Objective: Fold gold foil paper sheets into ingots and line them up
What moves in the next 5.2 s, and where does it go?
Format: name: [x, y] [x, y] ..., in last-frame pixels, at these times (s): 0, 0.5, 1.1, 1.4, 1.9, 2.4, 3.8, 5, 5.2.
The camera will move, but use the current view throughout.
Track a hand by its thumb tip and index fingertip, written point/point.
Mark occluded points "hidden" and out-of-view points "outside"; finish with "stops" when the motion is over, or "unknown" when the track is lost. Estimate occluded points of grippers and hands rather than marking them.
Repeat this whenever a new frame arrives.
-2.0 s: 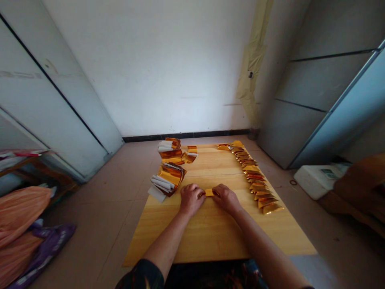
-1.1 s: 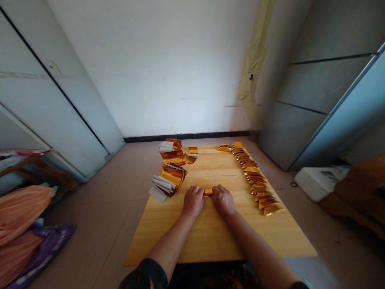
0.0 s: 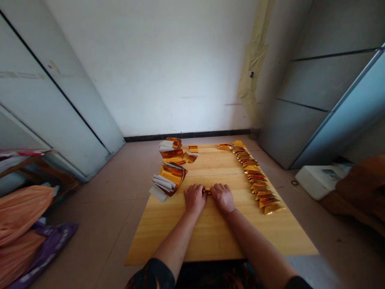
left hand: [204, 192]/[204, 190] [203, 194]/[203, 189] [201, 193]/[203, 191] [201, 193]/[203, 190] [201, 195]/[202, 188] [202, 194]/[204, 189] [199, 189]/[197, 177] stops
right hand: [212, 191]/[212, 193] [212, 194]/[213, 192] [216, 193]/[216, 195] [216, 192]/[216, 195] [219, 192]/[217, 193] [219, 192]/[217, 193] [207, 192]/[208, 197] stops

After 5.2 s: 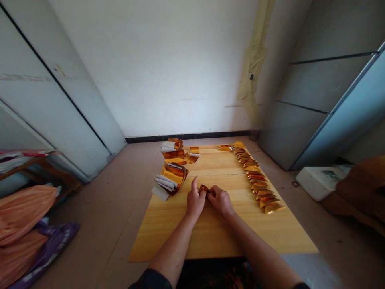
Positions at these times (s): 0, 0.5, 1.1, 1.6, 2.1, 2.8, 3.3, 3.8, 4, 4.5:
gold foil sheet folded into an ingot: [205, 189] [206, 187] [208, 185] [219, 184] [217, 183] [215, 183] [219, 185] stops
left hand: [202, 191]/[197, 177] [205, 190]/[201, 183] [203, 187]/[203, 186] [202, 192]/[204, 186] [213, 184]/[213, 181] [209, 184]/[212, 184] [212, 186]/[212, 186] stops
right hand: [209, 194]/[209, 195] [212, 191]/[211, 193] [214, 185]/[215, 188] [222, 182]/[223, 184] [219, 182]/[221, 184] [218, 183]/[218, 186] [224, 187]/[223, 185] [223, 186]/[223, 188] stops

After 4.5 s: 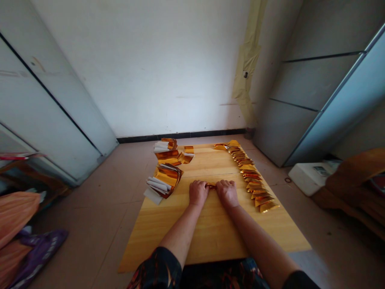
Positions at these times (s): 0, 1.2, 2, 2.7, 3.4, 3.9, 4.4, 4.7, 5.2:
gold foil sheet folded into an ingot: [212, 185] [211, 185] [210, 184] [210, 182] [210, 178] [207, 173] [206, 172] [206, 170] [208, 165]
partly folded gold foil sheet with white backing: hidden hidden hidden [227, 147] [227, 147] [227, 147] [220, 145] [218, 155] [199, 193]
left hand: [208, 186]/[207, 185] [202, 188]/[207, 179] [201, 184]/[204, 178] [199, 186]/[199, 175] [199, 180]/[200, 171] [197, 177]/[197, 168] [195, 177]/[195, 168] [197, 174]/[195, 166] [197, 169]/[197, 160]
right hand: [217, 185]/[217, 189] [218, 185]/[217, 188] [219, 183]/[216, 185] [220, 180]/[217, 180] [217, 178]/[216, 176] [226, 158]/[223, 155] [222, 154]/[218, 150] [221, 166]/[216, 161] [221, 178]/[217, 177]

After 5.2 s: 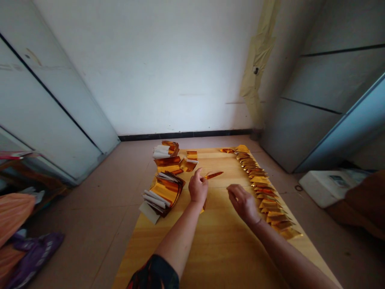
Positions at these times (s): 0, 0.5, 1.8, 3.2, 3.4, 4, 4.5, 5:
gold foil sheet folded into an ingot: [214, 175] [215, 179] [222, 166] [227, 154] [225, 155] [205, 190] [209, 200] [210, 203]
partly folded gold foil sheet with white backing: [203, 210] [203, 210] hidden [199, 198] [200, 198] [197, 210] stops
left hand: [201, 179]/[201, 169] [204, 181]/[205, 170] [203, 194]/[205, 182] [197, 211]/[203, 207] [197, 210]/[202, 204] [201, 193]/[200, 185] [202, 200]/[201, 196] [206, 205]/[204, 201]
right hand: [230, 193]/[225, 191] [225, 177]/[224, 180] [231, 165]/[231, 168] [233, 155]/[233, 157] [231, 156]/[231, 158] [217, 192]/[217, 197] [221, 204]/[219, 205] [219, 208]/[218, 201]

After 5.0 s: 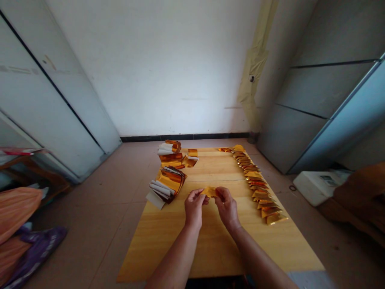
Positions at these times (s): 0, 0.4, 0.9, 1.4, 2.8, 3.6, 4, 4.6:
left hand: [206, 193]/[203, 191] [206, 193]/[205, 192] [206, 193]/[207, 195] [207, 196]/[208, 202] [207, 195]/[208, 201] [206, 192]/[207, 198] [208, 191]/[209, 196] [205, 193]/[206, 196]
right hand: [217, 196]/[216, 190] [217, 198]/[216, 191] [219, 196]/[217, 197] [214, 197]/[213, 198] [213, 195]/[212, 196] [216, 195]/[216, 195] [217, 195]/[216, 195] [225, 189]/[224, 190]

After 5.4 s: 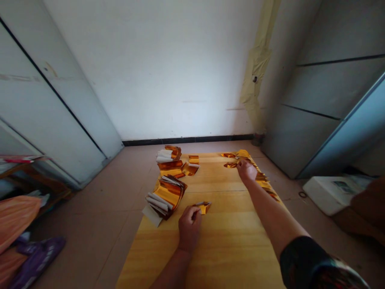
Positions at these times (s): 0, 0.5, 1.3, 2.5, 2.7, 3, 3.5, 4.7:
gold foil sheet folded into an ingot: [231, 165] [228, 156] stops
partly folded gold foil sheet with white backing: [204, 207] [202, 208] [202, 208] [204, 214] [206, 216] [205, 217] [205, 216] [207, 214]
left hand: [200, 211]/[202, 212] [198, 212]/[201, 214] [197, 212]/[199, 213] [195, 211]/[198, 212] [195, 213]/[198, 212] [194, 216]/[199, 213] [191, 221]/[200, 216] [196, 213]/[201, 214]
right hand: [239, 165]/[239, 166] [237, 157]/[238, 158] [237, 157]/[238, 157] [218, 217]/[209, 213] [217, 216]/[210, 216] [217, 216]/[211, 216] [217, 215]/[211, 217] [215, 214]/[211, 214]

